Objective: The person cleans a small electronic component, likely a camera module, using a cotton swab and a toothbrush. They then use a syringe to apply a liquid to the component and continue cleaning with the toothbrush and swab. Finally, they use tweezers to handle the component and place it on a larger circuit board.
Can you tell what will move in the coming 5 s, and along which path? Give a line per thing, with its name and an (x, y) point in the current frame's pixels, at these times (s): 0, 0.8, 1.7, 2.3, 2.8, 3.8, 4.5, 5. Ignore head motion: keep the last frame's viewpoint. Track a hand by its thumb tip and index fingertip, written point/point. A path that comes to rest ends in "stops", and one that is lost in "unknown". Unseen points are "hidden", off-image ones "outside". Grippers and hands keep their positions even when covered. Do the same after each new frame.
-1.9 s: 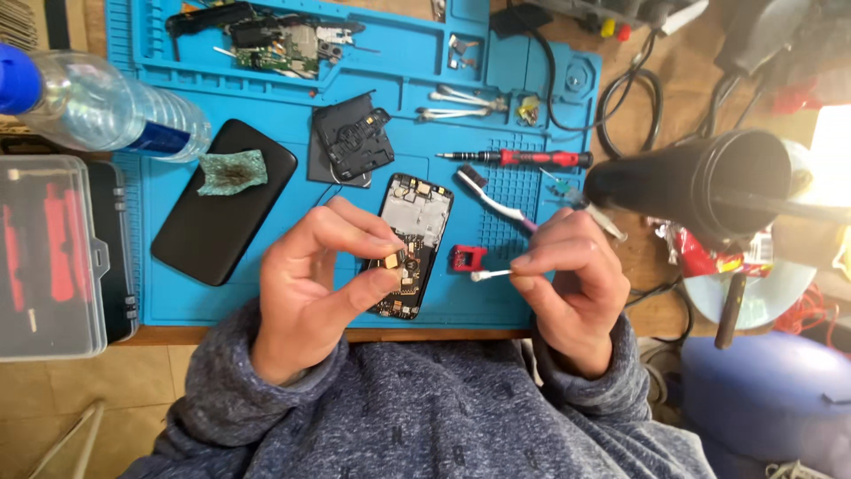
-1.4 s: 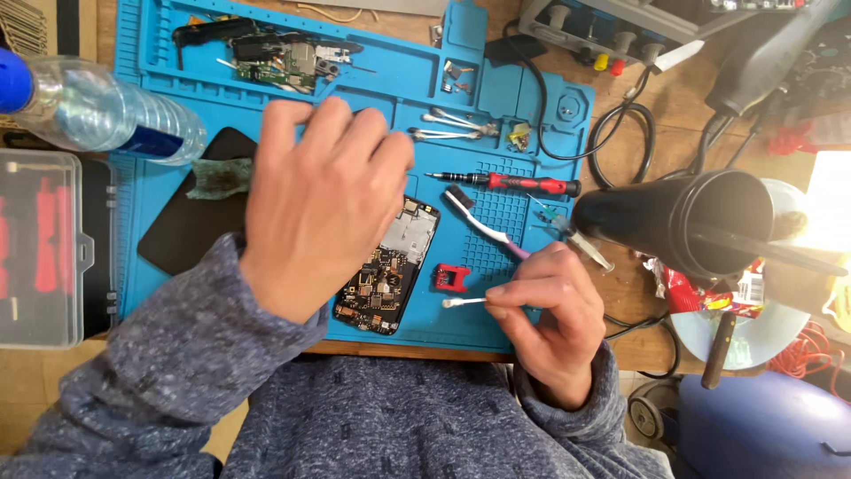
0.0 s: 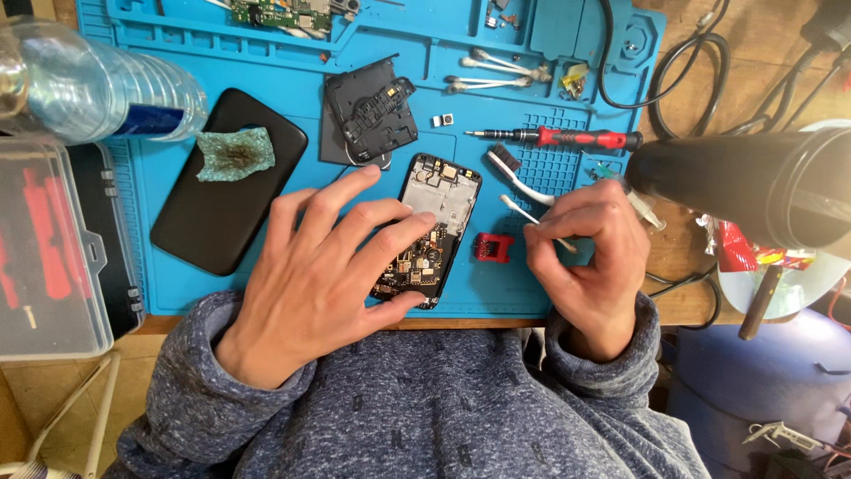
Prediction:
white cotton swab: (532, 220) (525, 218) (553, 210) (498, 234) (495, 250) (544, 233) (525, 263) hidden
phone motherboard with metal shields: (415, 261) (411, 273) (418, 285) (451, 325) (468, 342) (432, 324) (467, 300) (509, 331)
left hand: (422, 294)/(428, 216) (399, 297)/(416, 227) (384, 274)/(397, 248) (423, 325)/(417, 329) (411, 335)/(396, 294) (412, 362)/(412, 242) (443, 327)/(436, 227) (477, 338)/(486, 256)
right hand: (529, 218)/(546, 237) (513, 223)/(544, 246) (550, 225)/(571, 228) (505, 289)/(462, 267) (503, 297)/(502, 303) (542, 268)/(527, 264) (557, 295)/(556, 286) (523, 319)/(521, 303)

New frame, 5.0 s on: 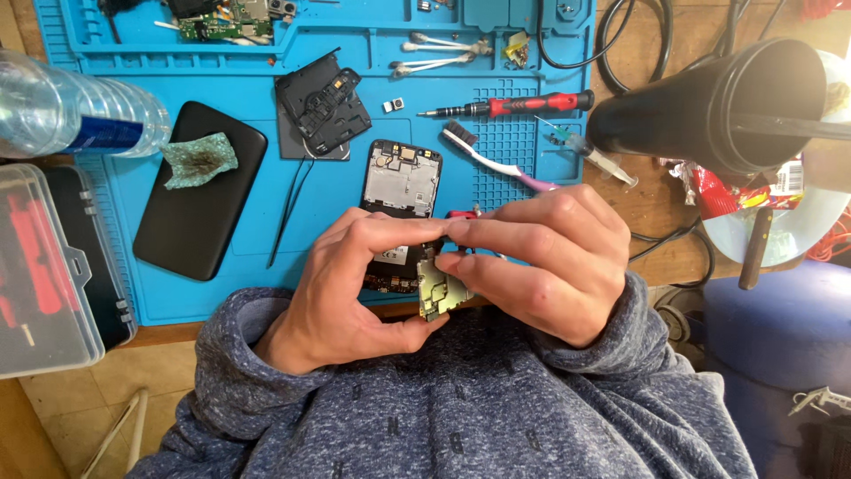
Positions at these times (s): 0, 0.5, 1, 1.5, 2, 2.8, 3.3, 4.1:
phone motherboard with metal shields: (443, 282) (439, 285) (423, 287) (431, 288) (416, 257) (381, 241) (364, 254) (386, 303)
left hand: (442, 310)/(432, 223) (449, 306)/(431, 231) (440, 315)/(423, 230) (434, 330)/(420, 234) (409, 300)/(390, 212) (380, 289)/(347, 192) (366, 304)/(325, 202) (377, 351)/(366, 257)
right hand: (463, 274)/(456, 256) (459, 280)/(436, 256) (432, 284)/(427, 283) (459, 307)/(452, 280) (557, 216)/(589, 249) (531, 194)/(538, 196) (593, 258)/(583, 260) (551, 253)/(560, 256)

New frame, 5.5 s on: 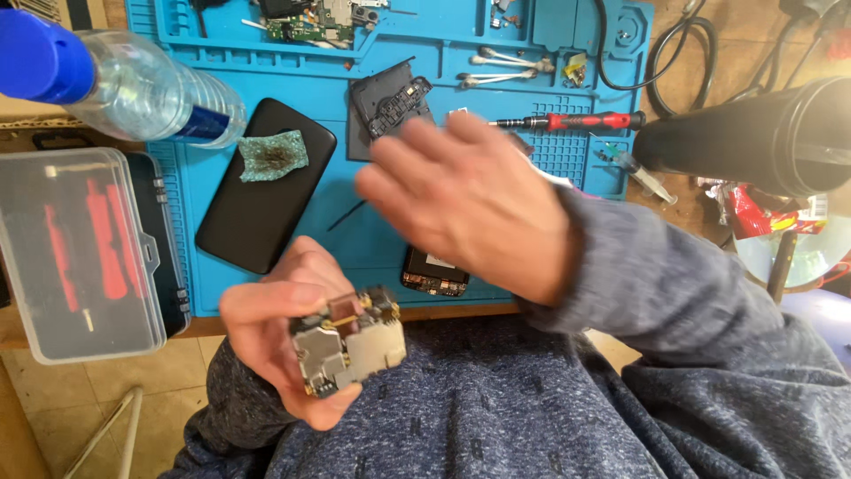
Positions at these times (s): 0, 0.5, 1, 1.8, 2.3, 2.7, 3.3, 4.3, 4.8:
phone motherboard with metal shields: (348, 341) (381, 231) (389, 234) (394, 230) (397, 230) (401, 236) (402, 238) stops
black curved tweezers: (348, 213) (607, 217) (583, 192) (559, 200) (553, 204) (545, 207) (554, 184) (540, 203) (534, 196)
left hand: (348, 376)/(310, 301) (399, 264)/(356, 219) (399, 271)/(343, 218) (397, 263)/(370, 218) (402, 263)/(374, 219) (401, 269)/(377, 225) (399, 275)/(379, 225) (406, 274)/(386, 228) (406, 274)/(389, 229)
right hand: (382, 183)/(397, 198) (575, 218)/(600, 217) (552, 212)/(583, 212) (548, 209)/(573, 227) (541, 212)/(562, 229) (538, 209)/(562, 231) (545, 200)/(575, 204) (533, 212)/(562, 222) (534, 210)/(571, 216)

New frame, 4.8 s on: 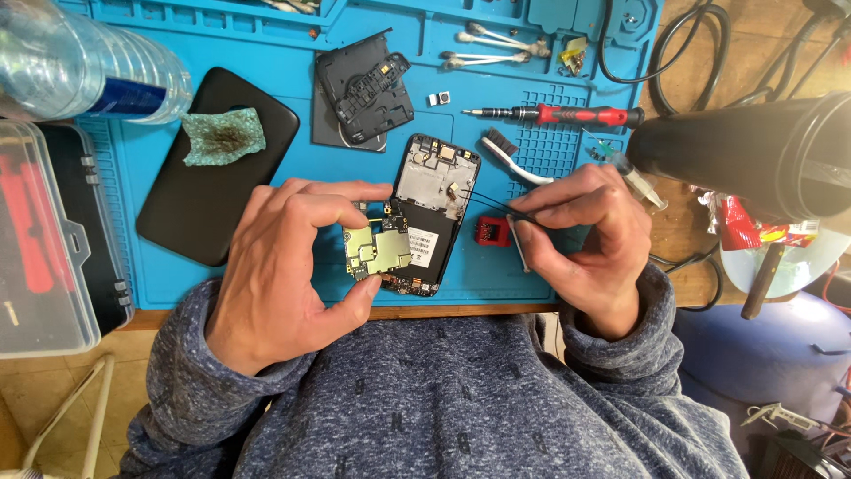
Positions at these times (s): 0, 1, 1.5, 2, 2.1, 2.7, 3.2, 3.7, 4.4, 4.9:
phone motherboard with metal shields: (376, 241) (368, 240) (361, 233) (363, 232) (362, 232) (359, 234) (356, 239) (348, 215) (335, 206) (335, 206)
black curved tweezers: (512, 209) (502, 217) (507, 227) (494, 240) (493, 240) (490, 242) (494, 236) (550, 225) stops
tiny dark phone component with flex connector: (453, 190) (442, 200) (442, 200) (442, 200) (442, 200) (442, 200) (441, 201) (477, 225) (488, 245) (484, 254)
left hand: (373, 276)/(354, 229) (371, 274)/(346, 239) (367, 268)/(341, 230) (367, 268)/(344, 229) (368, 269)/(346, 228) (368, 272)/(347, 231) (370, 274)/(348, 233) (356, 242)/(341, 214) (519, 261)/(497, 232) (510, 265)/(501, 252)
right hand: (515, 214)/(554, 226) (501, 220)/(534, 228) (509, 233)/(532, 247) (500, 242)/(517, 256) (497, 244)/(514, 257) (491, 245)/(507, 258) (499, 243)/(525, 254) (559, 228)/(604, 226) (571, 224)/(597, 206) (567, 227)/(596, 211)

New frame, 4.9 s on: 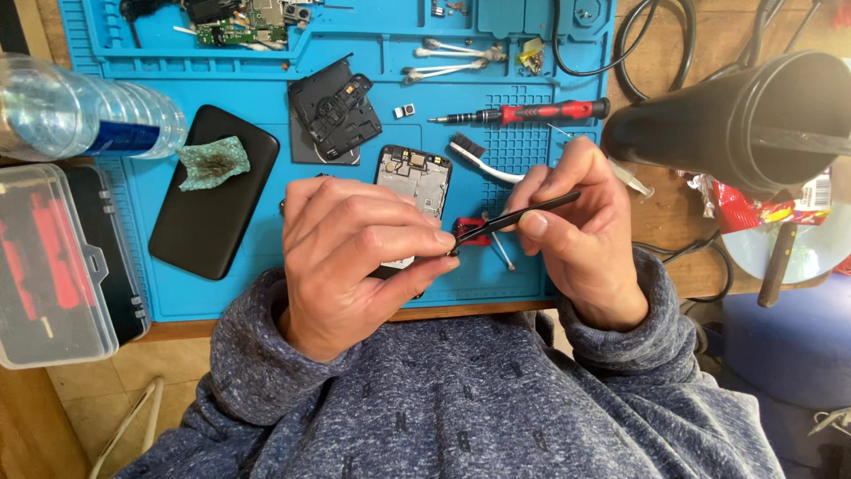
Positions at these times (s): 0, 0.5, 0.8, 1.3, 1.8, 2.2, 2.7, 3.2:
black curved tweezers: (516, 216) (514, 222) (485, 248) (474, 242) (456, 273) (460, 269) (477, 246) (430, 249)
tiny dark phone component with flex connector: (453, 249) (451, 253) (442, 247) (443, 233) (442, 243) (463, 243) hidden hidden
left hand: (459, 253)/(448, 240) (455, 258)/(441, 252) (440, 249)/(430, 252) (471, 269)/(446, 231) (451, 249)/(422, 256) (461, 256)/(437, 260) (433, 259)/(407, 278) (433, 271)/(398, 269)
right hand: (525, 215)/(555, 198) (521, 218)/(555, 202) (489, 251)/(507, 217) (490, 250)/(515, 229) (462, 259)/(467, 243) (456, 267)/(486, 270) (465, 254)/(472, 258) (468, 238)/(471, 248)

